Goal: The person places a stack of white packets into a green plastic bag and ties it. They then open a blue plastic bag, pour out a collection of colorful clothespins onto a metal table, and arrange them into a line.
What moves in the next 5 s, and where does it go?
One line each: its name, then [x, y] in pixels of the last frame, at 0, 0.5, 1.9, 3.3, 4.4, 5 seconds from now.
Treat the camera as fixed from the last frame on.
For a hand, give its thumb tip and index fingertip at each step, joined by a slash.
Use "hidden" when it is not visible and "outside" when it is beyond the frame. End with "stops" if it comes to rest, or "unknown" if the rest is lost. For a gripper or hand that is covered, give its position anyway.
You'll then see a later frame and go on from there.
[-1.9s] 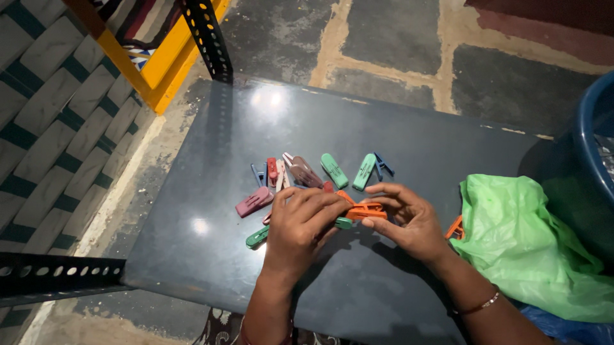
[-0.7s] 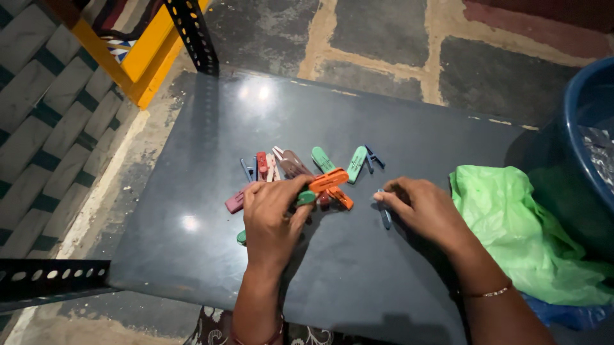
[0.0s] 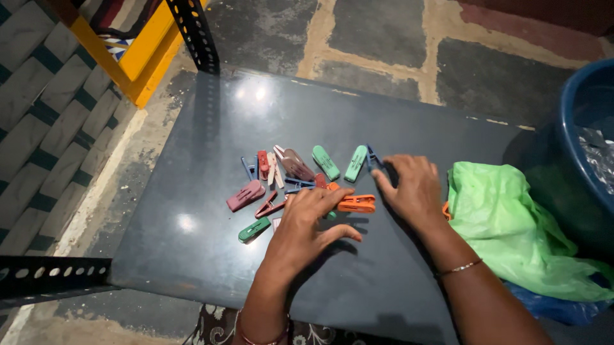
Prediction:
green clothespin: [331, 214] [331, 213] hidden hidden [297, 225] [297, 225]
orange clothespin: [356, 203] [355, 199] [339, 199] [342, 200] [323, 227] [323, 227]
dark blue clothespin: [372, 159] [372, 159] [365, 183] [363, 188] [327, 216] [346, 216]
green clothespin: [254, 230] [254, 230] [254, 230] [254, 230] [254, 230] [258, 242]
left hand: [354, 234]/[348, 190] [354, 211]/[346, 188] [337, 207]/[335, 182] [342, 210]/[339, 185] [434, 281]/[433, 236] [288, 253]/[287, 232]
right hand: [376, 174]/[387, 160] [371, 167]/[381, 154] [374, 194]/[374, 167] [370, 198]/[369, 174] [355, 227]/[337, 209] [362, 230]/[352, 207]

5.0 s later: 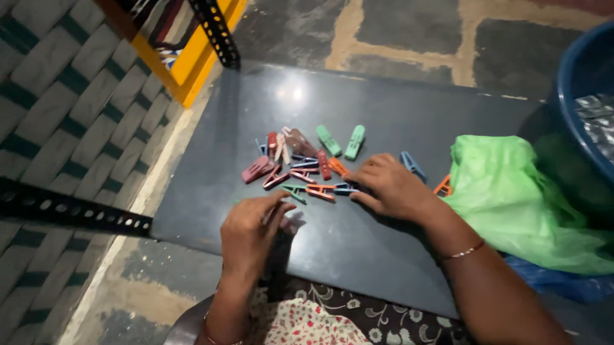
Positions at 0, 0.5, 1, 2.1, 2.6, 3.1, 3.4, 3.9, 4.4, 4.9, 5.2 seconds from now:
dark blue clothespin: [345, 189] [347, 197] [340, 201] [348, 194] stops
orange clothespin: [444, 187] [444, 187] [444, 187] hidden [447, 185] [445, 189] [415, 186] [498, 105] [491, 104] [406, 149] [396, 164]
green clothespin: [263, 207] [268, 215] hidden [262, 203] [276, 199] [304, 157] [300, 142] [291, 145] [297, 145] [325, 160] [318, 161]
pale pink clothespin: [288, 223] [287, 226] [290, 219] [399, 157] [403, 148] stops
left hand: [286, 213]/[286, 194] [281, 232]/[274, 198] [281, 225]/[275, 210] [256, 211]/[256, 195] [270, 208]/[271, 192] [296, 166]/[294, 149] [295, 145]/[293, 130] [287, 145]/[288, 133] [295, 147]/[294, 135] [313, 164]/[320, 146] [311, 159]/[314, 147]
right hand: [356, 198]/[346, 178] [352, 214]/[347, 189] [343, 217]/[339, 191] [395, 165]/[402, 150] [459, 200]/[450, 166] [446, 201]/[441, 174] [421, 196]/[427, 184] [495, 117]/[501, 108] [483, 119]/[492, 111] [395, 160]/[402, 127] [388, 172]/[384, 157]

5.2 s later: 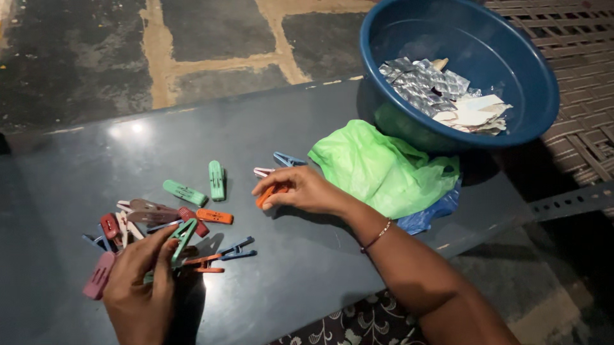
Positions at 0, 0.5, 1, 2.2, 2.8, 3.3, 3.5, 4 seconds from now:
orange clothespin: [271, 195] [269, 191] [271, 216] [266, 230] [268, 231] hidden hidden hidden
green clothespin: [183, 237] [165, 235] [143, 241] [144, 244] [153, 241] [195, 237] [193, 240] [191, 242]
left hand: [171, 242]/[167, 226] [153, 241]/[149, 228] [133, 248]/[126, 234] [133, 251]/[128, 234] [142, 247]/[138, 231] [187, 243]/[184, 227] [182, 246]/[180, 231] [178, 250]/[177, 236]
right hand: [266, 206]/[256, 192] [270, 200]/[266, 186] [277, 225]/[265, 205] [275, 240]/[262, 219] [271, 245]/[257, 214] [237, 268]/[220, 223] [233, 280]/[220, 224] [233, 282]/[223, 222]

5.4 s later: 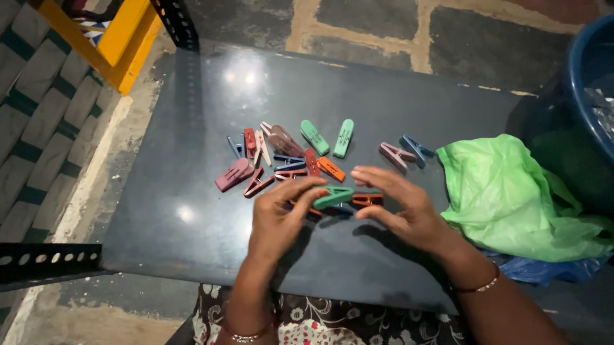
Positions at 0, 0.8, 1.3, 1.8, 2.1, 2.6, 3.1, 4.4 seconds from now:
green clothespin: [276, 199] [276, 199] [276, 199] [280, 204] [279, 205] [282, 201] [282, 202] [247, 210]
green clothespin: [333, 197] [356, 199] [350, 193] [405, 192] [412, 201] [405, 196] [399, 197] [362, 202]
left hand: [318, 190]/[323, 179] [356, 212]/[353, 186] [341, 202]/[347, 182] [275, 178]/[273, 162] [270, 195]/[270, 179] [275, 204]/[273, 181] [277, 202]/[273, 179] [235, 190]/[230, 185]
right hand: [360, 215]/[359, 172] [374, 193]/[370, 171] [377, 191]/[357, 183] [417, 206]/[421, 182] [425, 216]/[430, 191] [422, 201]/[421, 184] [414, 204]/[412, 187] [378, 216]/[372, 189]

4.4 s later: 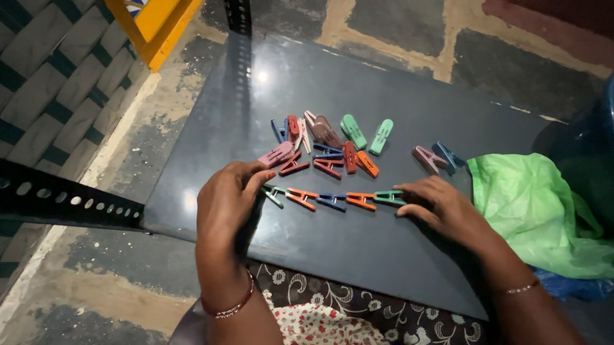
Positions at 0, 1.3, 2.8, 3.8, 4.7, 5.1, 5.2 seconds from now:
blue clothespin: [280, 129] [280, 129] [273, 113] [275, 105] [403, 199] [415, 195] [418, 196]
orange clothespin: [367, 164] [421, 176] [408, 182] [407, 183] [405, 179] stops
wide mauve clothespin: [276, 155] [276, 155] [277, 142] [261, 146] stops
left hand: [269, 172]/[262, 167] [251, 160]/[250, 153] [282, 117]/[261, 111] [277, 114]/[268, 97] [397, 204]/[398, 175] [279, 151]/[281, 135] [244, 146]/[248, 134]
right hand: [401, 214]/[398, 187] [424, 183]/[428, 160] [416, 181]/[418, 164] [423, 176]/[421, 162] [416, 214]/[410, 185] [430, 208]/[425, 185] [432, 207]/[427, 186]

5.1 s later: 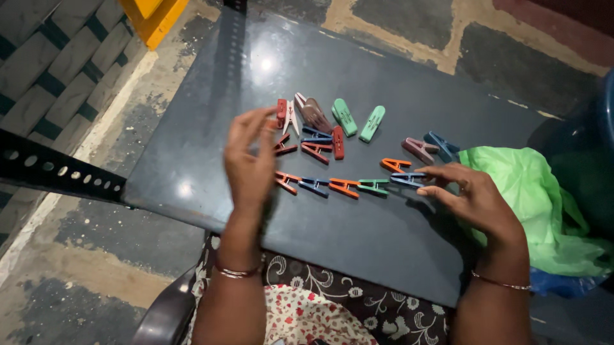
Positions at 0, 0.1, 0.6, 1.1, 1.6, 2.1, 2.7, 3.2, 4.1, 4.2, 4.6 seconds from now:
green clothespin: [257, 171] [257, 171] [257, 171] [257, 171] [257, 171] [257, 171] [257, 171] [261, 173] [240, 165] stops
orange clothespin: [286, 181] [286, 181] [286, 181] [286, 181] [286, 181] [286, 181] [286, 181] [286, 176] [269, 168] stops
dark blue clothespin: [314, 186] [314, 186] [314, 186] [314, 186] [314, 186] [314, 186] [314, 186] [317, 181] [300, 169] stops
orange clothespin: [344, 187] [344, 187] [344, 187] [344, 187] [344, 187] [344, 187] [344, 187] [347, 182] [330, 169] stops
green clothespin: [373, 187] [373, 187] [373, 187] [373, 187] [373, 187] [373, 187] [373, 187] [375, 181] [359, 164] stops
blue clothespin: [408, 179] [410, 180] [412, 174] [410, 177] [408, 178] [403, 178] [402, 176] [400, 179] [383, 159] stops
orange clothespin: [395, 165] [395, 165] [395, 165] [395, 165] [395, 165] [395, 165] [395, 165] [395, 165] [415, 163] [414, 161] [398, 150]
left hand: [273, 123]/[276, 107] [239, 117]/[243, 105] [197, 107]/[203, 98] [206, 107]/[211, 98] [211, 108]/[216, 98] [212, 107]/[216, 97] [214, 108]/[219, 98] [255, 159]/[267, 144] [219, 166]/[234, 141] [219, 161]/[230, 138] [228, 145]/[226, 135]
right hand: [422, 193]/[420, 170] [425, 192]/[421, 171] [427, 185]/[426, 166] [428, 186]/[424, 167] [427, 185]/[424, 167] [420, 184]/[417, 169] [416, 188]/[416, 167] [421, 168]/[411, 143] [421, 175]/[427, 153] [421, 172]/[426, 149] [404, 162]/[404, 144]

